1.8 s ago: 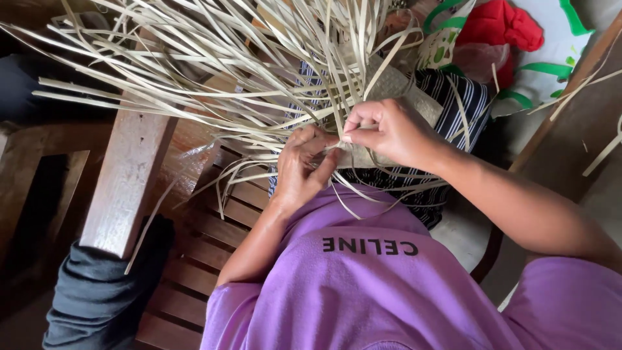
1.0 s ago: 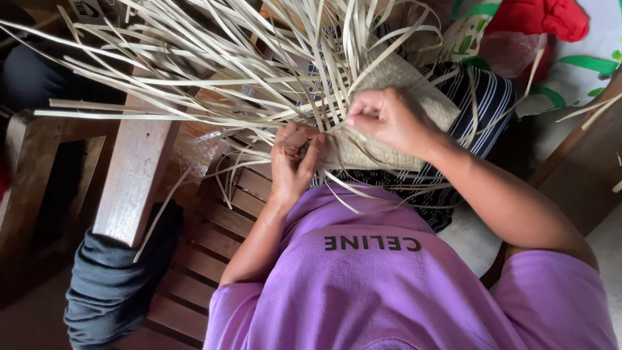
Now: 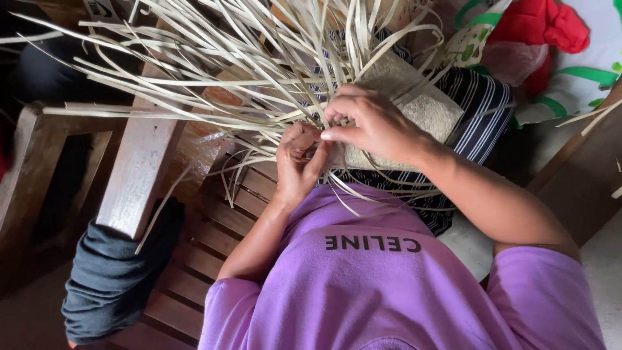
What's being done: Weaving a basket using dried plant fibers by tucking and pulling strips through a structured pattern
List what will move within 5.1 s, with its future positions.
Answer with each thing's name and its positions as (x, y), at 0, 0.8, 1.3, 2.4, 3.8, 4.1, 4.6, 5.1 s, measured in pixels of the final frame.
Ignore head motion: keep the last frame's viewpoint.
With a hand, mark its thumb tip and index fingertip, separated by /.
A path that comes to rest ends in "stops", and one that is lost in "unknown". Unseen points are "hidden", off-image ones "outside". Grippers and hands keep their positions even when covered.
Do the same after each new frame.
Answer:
partly woven straw basket with loose strips: (379, 102) (382, 112) (379, 114) (375, 113) (380, 114) (379, 119) (378, 115) (383, 114)
left hand: (329, 139)/(327, 145) (336, 140)/(334, 149) (332, 143)/(334, 146) (339, 145)/(333, 158) (342, 147)/(338, 151) (351, 147)/(347, 159) (346, 136)/(344, 141) (352, 139)/(336, 151)
right hand: (328, 129)/(332, 121) (334, 165)/(337, 168) (340, 159)/(344, 158) (328, 124)/(326, 126) (354, 141)/(347, 143) (334, 107)/(321, 114) (333, 118)/(331, 116) (334, 116)/(338, 106)

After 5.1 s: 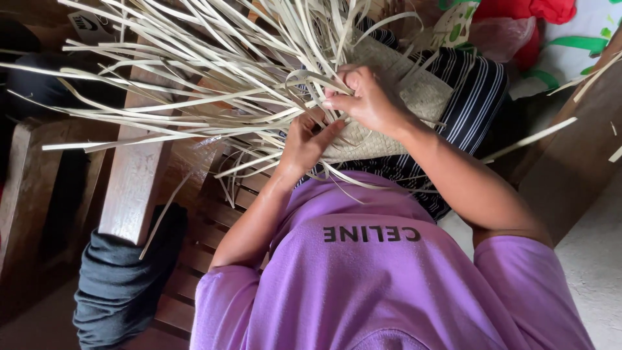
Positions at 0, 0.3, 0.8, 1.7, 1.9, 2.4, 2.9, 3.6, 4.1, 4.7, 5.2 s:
partly woven straw basket with loose strips: (374, 95) (373, 87) (375, 103) (376, 101) (375, 97) (373, 102) (376, 95) (370, 103) (371, 96) (362, 105) (367, 98)
left hand: (345, 123)/(331, 137) (336, 122)/(335, 139) (341, 136)/(343, 145) (346, 129)/(333, 140) (344, 121)/(337, 137) (350, 119)/(341, 131) (350, 119)/(349, 134) (333, 44)/(331, 50) outside (320, 134)/(322, 134) (321, 133)/(323, 130)
right hand: (326, 102)/(329, 93) (337, 123)/(342, 127) (363, 143)/(382, 144) (340, 108)/(333, 107) (338, 100)/(329, 89) (323, 111)/(329, 108) (344, 161)/(350, 151) (396, 145)/(391, 94) (442, 152)/(509, 115) (385, 99)/(383, 93) (372, 104)/(376, 98)

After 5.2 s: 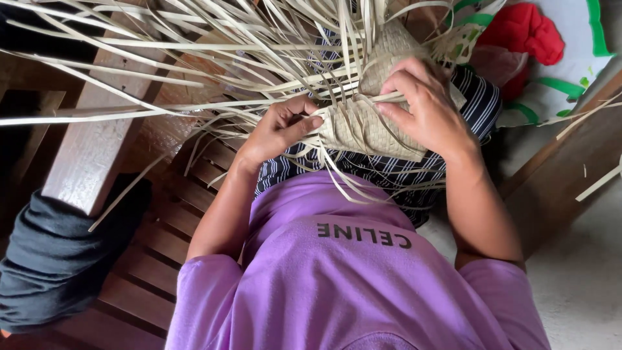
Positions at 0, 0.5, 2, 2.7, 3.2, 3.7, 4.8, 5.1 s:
partly woven straw basket with loose strips: (374, 97) (369, 96) (375, 92) (383, 94) (406, 111) (411, 112) (375, 109) (376, 107)
left hand: (320, 125)/(322, 121) (315, 134)/(320, 126) (326, 114)/(335, 115) (361, 111)/(346, 91) (384, 94)/(359, 78) (369, 111)/(368, 93) (316, 132)/(321, 139) (320, 146)/(327, 145)
right hand: (378, 104)/(384, 99) (368, 107)/(367, 102) (371, 102)/(362, 103) (360, 102)/(362, 103) outside (208, 244)/(170, 226) (340, 162)/(340, 162) (319, 164)/(325, 162)

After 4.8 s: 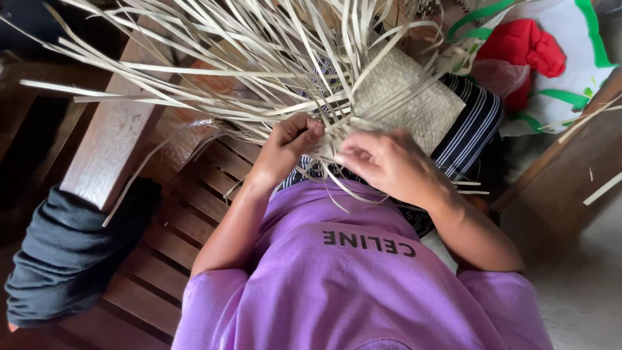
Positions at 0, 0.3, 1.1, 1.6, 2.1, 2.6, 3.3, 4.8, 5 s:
left hand: (323, 128)/(327, 136) (326, 141)/(333, 141) (324, 142)/(323, 139) (322, 133)/(323, 138) (315, 126)/(317, 130) (322, 126)/(318, 129) (327, 127)/(330, 132) (336, 125)/(334, 132) (333, 123)/(323, 132)
right hand: (345, 155)/(345, 156) (325, 159)/(330, 158) (332, 131)/(333, 133) (354, 114)/(350, 121) unknown

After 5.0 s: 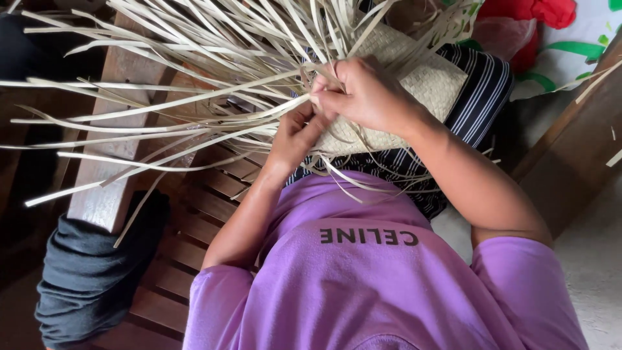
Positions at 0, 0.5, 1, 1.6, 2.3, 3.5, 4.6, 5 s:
partly woven straw basket with loose strips: (377, 86) (378, 84) (385, 82) stops
left hand: (333, 116)/(323, 127) (342, 118)/(323, 135) (336, 118)/(346, 119) (336, 112)/(329, 123) (347, 108)/(348, 115) (349, 109)/(327, 133) (343, 111)/(342, 120) (340, 109)/(339, 119)
right hand: (313, 94)/(323, 103) (316, 94)/(332, 103) (331, 108)/(337, 117) (349, 128)/(358, 124) (344, 102)/(338, 106) (313, 85)/(334, 90) (361, 134)/(367, 136) (350, 95)/(353, 102)

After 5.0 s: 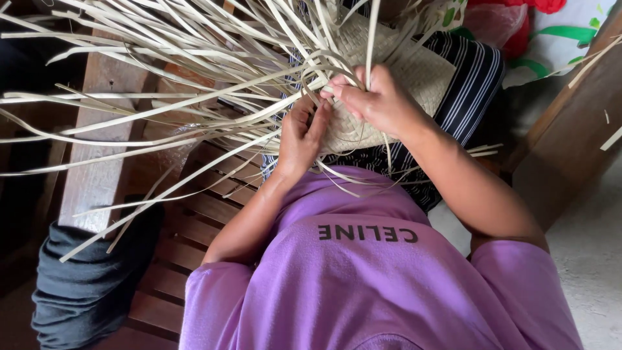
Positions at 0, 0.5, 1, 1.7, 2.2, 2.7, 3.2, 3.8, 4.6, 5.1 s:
partly woven straw basket with loose strips: (374, 80) (371, 79) (370, 79) (373, 73) (371, 63) (372, 62) (359, 75) (377, 52) (382, 51) (389, 52)
left hand: (326, 106)/(327, 117) (338, 102)/(336, 119) (332, 98)/(320, 122) (342, 63)/(335, 63) (340, 58)/(339, 42) (362, 53)/(326, 71) (359, 54)/(338, 71) (349, 41)/(329, 65) unknown
right hand: (336, 91)/(339, 99) (324, 83)/(328, 91) (330, 78)/(341, 73) (314, 29)/(324, 38) (364, 35)/(358, 43) unknown

